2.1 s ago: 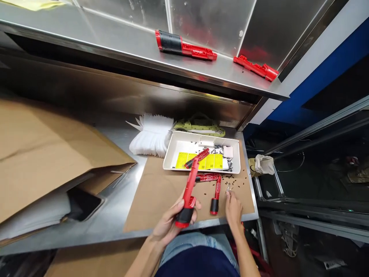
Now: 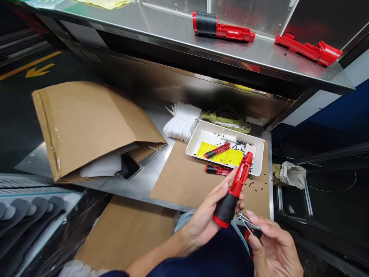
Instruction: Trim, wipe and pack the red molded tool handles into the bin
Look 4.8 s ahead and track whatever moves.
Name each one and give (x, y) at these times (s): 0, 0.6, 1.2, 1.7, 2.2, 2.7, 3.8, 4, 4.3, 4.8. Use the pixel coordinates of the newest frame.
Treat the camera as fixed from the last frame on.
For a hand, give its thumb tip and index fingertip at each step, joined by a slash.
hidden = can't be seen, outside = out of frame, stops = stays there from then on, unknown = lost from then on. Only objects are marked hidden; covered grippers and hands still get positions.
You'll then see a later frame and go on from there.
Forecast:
red handle with black grip: (234, 192) (236, 193) (238, 194) (239, 195) (241, 196) (243, 198) stops
small metal clippers: (247, 223) (246, 226) (246, 227) (253, 230) (249, 227) (249, 229) (249, 228) (262, 234) (251, 227) (252, 229)
left hand: (231, 184)/(238, 171) (234, 186)/(238, 172) (236, 187)/(240, 173) (237, 187)/(243, 174) (239, 188)/(244, 174) (243, 190)/(247, 176) stops
right hand: (253, 234)/(260, 231) (248, 235)/(256, 232) (248, 232)/(255, 231) (255, 239)/(266, 237) (252, 235)/(260, 231) (255, 237)/(262, 237) (250, 236)/(259, 236) (263, 244)/(272, 242) (252, 234)/(262, 230) (255, 240)/(264, 239)

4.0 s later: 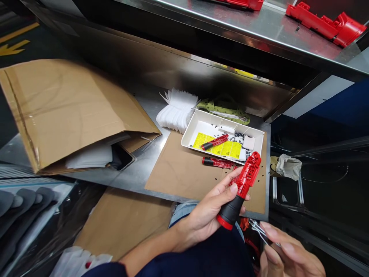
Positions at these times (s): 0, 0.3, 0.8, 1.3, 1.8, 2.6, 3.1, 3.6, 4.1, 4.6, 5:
red handle with black grip: (240, 192) (239, 191) (241, 193) (239, 190) (236, 185) (215, 189) (215, 203) (224, 204) (225, 203) (220, 196) (217, 192)
small metal clippers: (260, 232) (249, 226) (250, 226) (260, 218) (255, 200) (249, 180) stops
left hand: (242, 186)/(244, 170) (241, 185)/(244, 169) (241, 186)/(245, 171) (236, 180)/(243, 170) (230, 172)/(246, 177) (224, 162)/(245, 159) (230, 178)/(252, 192) (242, 182)/(254, 193) (244, 180)/(255, 184) (236, 172)/(246, 189) (226, 169)/(235, 201)
right hand: (261, 243)/(271, 241) (250, 233)/(261, 230) (253, 237)/(262, 237) (267, 225)/(280, 218) (253, 177)/(257, 171) (270, 195)/(265, 179) (244, 198)/(245, 194) (252, 196)/(252, 198) (259, 195)/(252, 194) (258, 186)/(253, 178) (251, 196)/(247, 181)

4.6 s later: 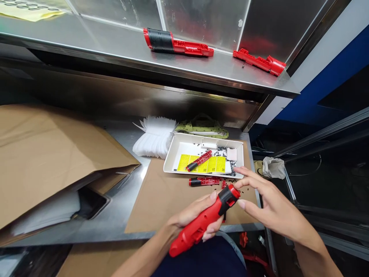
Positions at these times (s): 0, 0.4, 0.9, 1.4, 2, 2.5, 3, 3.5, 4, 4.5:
red handle with black grip: (206, 220) (201, 217) (203, 222) (205, 221) (202, 216) (200, 223) (209, 235) (213, 228) (211, 228) (197, 209)
left hand: (216, 192)/(231, 205) (208, 191)/(221, 221) (215, 197)/(228, 211) (219, 193)/(229, 207) (214, 189)/(226, 210) (214, 204)/(232, 210) (193, 236)/(224, 226) (221, 223)/(238, 227) (227, 212)/(233, 220) (211, 185)/(215, 210)
right hand: (238, 200)/(234, 193) (232, 212)/(227, 198) (223, 217)/(226, 215) (229, 206)/(220, 197) (233, 211)/(229, 190) (234, 226)/(226, 207) (243, 234)/(229, 240) (219, 234)/(215, 228) (231, 227)/(221, 215) (237, 194)/(230, 178)

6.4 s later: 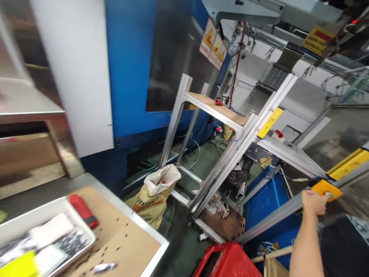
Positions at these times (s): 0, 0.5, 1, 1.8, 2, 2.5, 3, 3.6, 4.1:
small metal clippers: (104, 268) (104, 268) (104, 268) (104, 268) (104, 268) (106, 264) outside outside outside

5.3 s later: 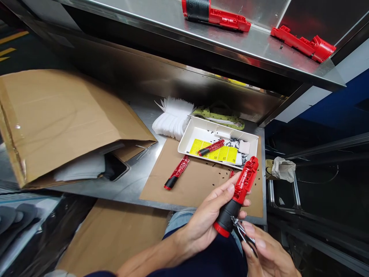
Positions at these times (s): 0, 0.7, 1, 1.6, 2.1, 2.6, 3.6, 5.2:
small metal clippers: (244, 233) (247, 236) (246, 235) (255, 238) (248, 238) (252, 239) (259, 240) (278, 239)
right hand: (244, 245)/(252, 243) (248, 249)/(258, 244) (246, 248)/(255, 243) (258, 256)/(270, 251) (248, 250)/(258, 245) unknown

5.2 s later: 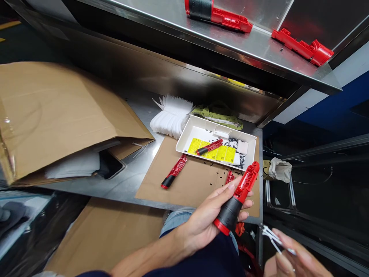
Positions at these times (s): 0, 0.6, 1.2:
red handle with black grip: (238, 199) (233, 199) (223, 184)
small metal clippers: (274, 239) (254, 207) (241, 187)
left hand: (236, 185)/(246, 180) (233, 190)/(249, 190) (214, 173)/(225, 155)

